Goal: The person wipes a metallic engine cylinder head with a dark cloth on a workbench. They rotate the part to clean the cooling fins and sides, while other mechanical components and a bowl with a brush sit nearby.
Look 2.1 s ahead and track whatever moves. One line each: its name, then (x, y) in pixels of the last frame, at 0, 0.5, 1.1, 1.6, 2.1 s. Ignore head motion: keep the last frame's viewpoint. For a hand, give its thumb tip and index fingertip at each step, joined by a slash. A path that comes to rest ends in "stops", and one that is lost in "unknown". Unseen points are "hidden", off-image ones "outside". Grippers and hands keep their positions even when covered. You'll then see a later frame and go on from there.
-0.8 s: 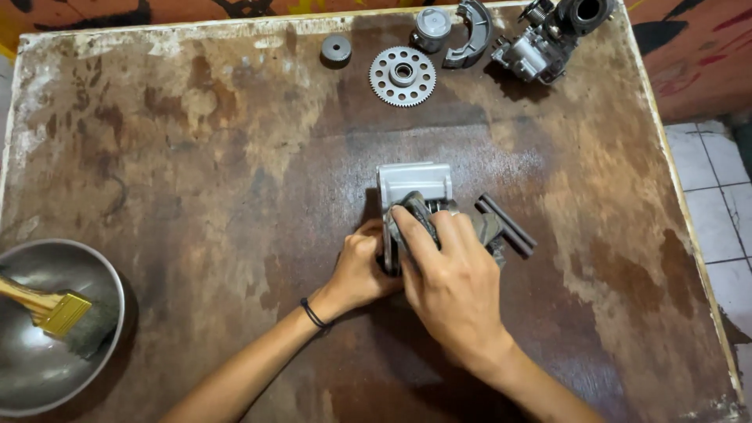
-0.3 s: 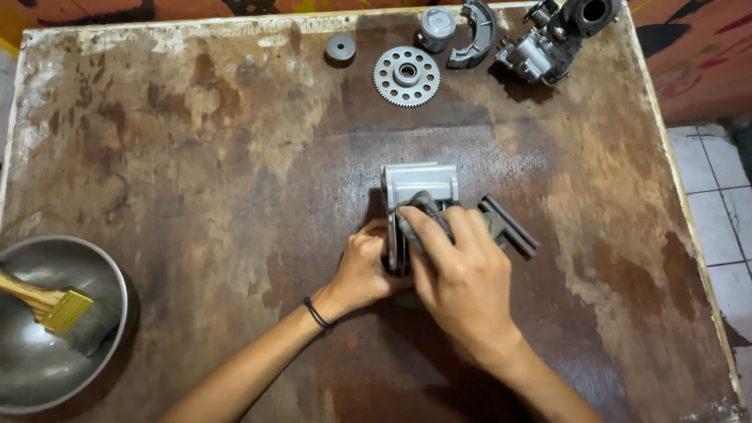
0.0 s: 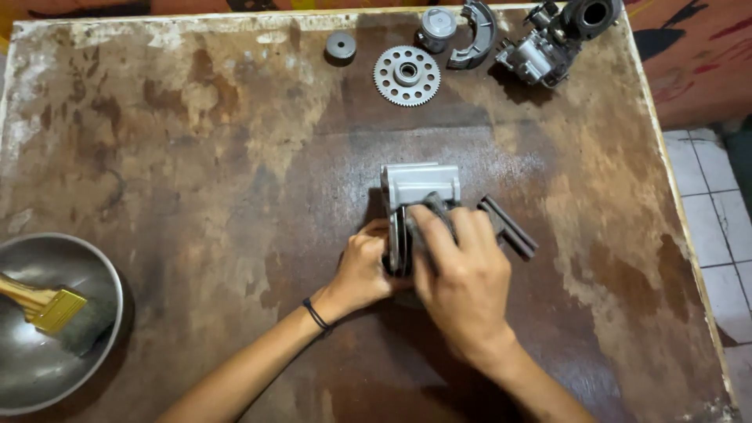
dark grey cloth: (444, 228) (446, 229) (459, 231) (454, 230) (454, 235)
right hand: (421, 243)/(418, 206) (423, 238)/(418, 210) (450, 236)/(443, 203) (445, 245)/(449, 205) (449, 251)/(438, 204)

